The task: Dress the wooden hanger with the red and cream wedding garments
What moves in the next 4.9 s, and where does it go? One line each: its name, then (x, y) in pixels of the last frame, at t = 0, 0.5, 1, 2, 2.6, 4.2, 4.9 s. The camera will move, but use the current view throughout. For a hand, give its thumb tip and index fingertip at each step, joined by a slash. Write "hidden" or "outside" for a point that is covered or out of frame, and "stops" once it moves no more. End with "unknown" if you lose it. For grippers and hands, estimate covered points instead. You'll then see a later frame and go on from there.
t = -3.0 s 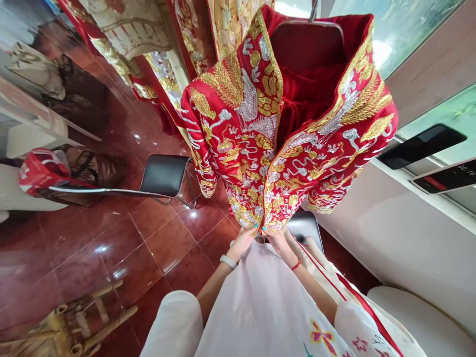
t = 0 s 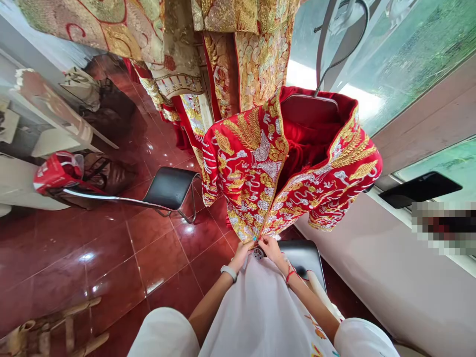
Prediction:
left hand: (256, 241)/(256, 240) (258, 241)/(255, 243) (257, 240)/(255, 239) (267, 211)/(267, 209) (268, 211)/(267, 216) (230, 203)/(233, 206) unknown

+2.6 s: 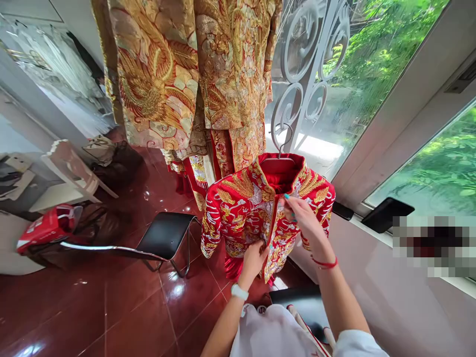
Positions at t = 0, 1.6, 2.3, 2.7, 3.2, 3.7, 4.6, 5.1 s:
left hand: (264, 246)/(264, 251) (229, 243)/(232, 246) unknown

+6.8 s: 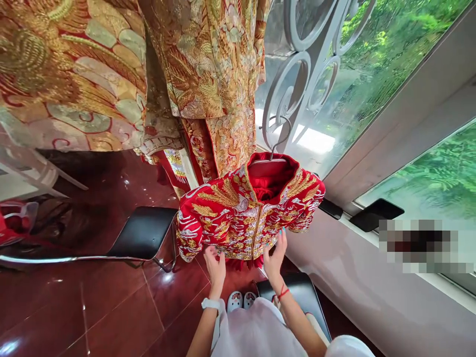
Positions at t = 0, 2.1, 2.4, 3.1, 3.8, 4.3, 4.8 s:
red embroidered wedding jacket: (254, 211) (254, 216) (254, 216) (254, 216) (252, 227) (258, 217) (253, 217)
wooden hanger with black ends: hidden hidden hidden (277, 325) (346, 238) (365, 229) (337, 217)
left hand: (220, 250)/(215, 247) (257, 295)/(252, 263) (262, 313)/(264, 294) (212, 321)/(214, 323) (208, 195)/(208, 182) (197, 194)/(191, 190) (203, 198)/(186, 190)

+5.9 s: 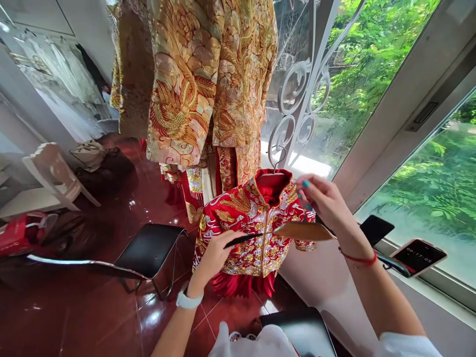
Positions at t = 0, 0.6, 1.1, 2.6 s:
wooden hanger with black ends: (301, 231) (277, 181) (275, 180) (273, 185)
left hand: (232, 242)/(246, 236) (230, 192)/(234, 191) (230, 185)/(231, 189) (202, 202)/(207, 204)
right hand: (300, 185)/(295, 191) (285, 136)/(289, 117) (290, 136)/(289, 120) (317, 197)/(317, 201)

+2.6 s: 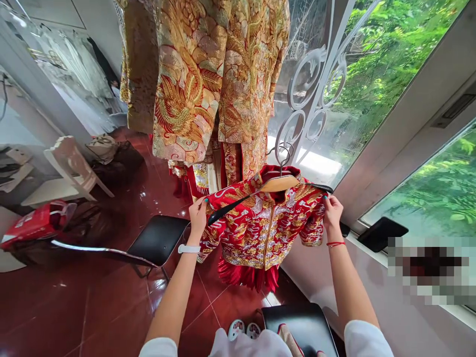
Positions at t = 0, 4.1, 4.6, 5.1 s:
cream skirt with red trim: (292, 343) (298, 331) (269, 305) (237, 327)
left hand: (207, 199)/(213, 201) (194, 296)/(215, 305) (209, 285)/(220, 266) (197, 288)/(204, 263)

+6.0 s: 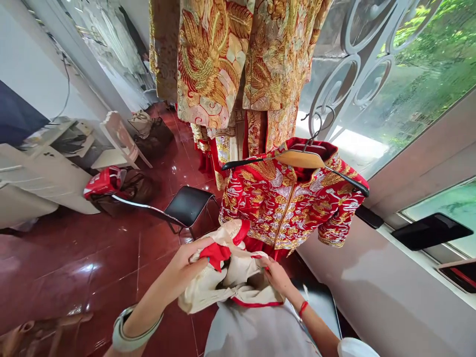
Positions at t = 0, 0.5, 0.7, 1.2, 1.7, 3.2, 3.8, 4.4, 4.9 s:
cream skirt with red trim: (231, 273) (270, 262) (276, 262) (278, 243) (267, 233) (272, 233) (275, 233) (282, 231) (295, 235)
left hand: (209, 262)/(216, 261) (233, 280)/(245, 272) (250, 272)/(257, 254) (228, 216)/(236, 202) unknown
right hand: (268, 271)/(259, 259) (280, 233)/(277, 224) (285, 234)/(281, 228) (334, 203)/(351, 181) (328, 189)/(352, 182) (330, 197)/(345, 184) (339, 230)/(374, 206) (372, 219)/(365, 215) (436, 213)/(419, 197)

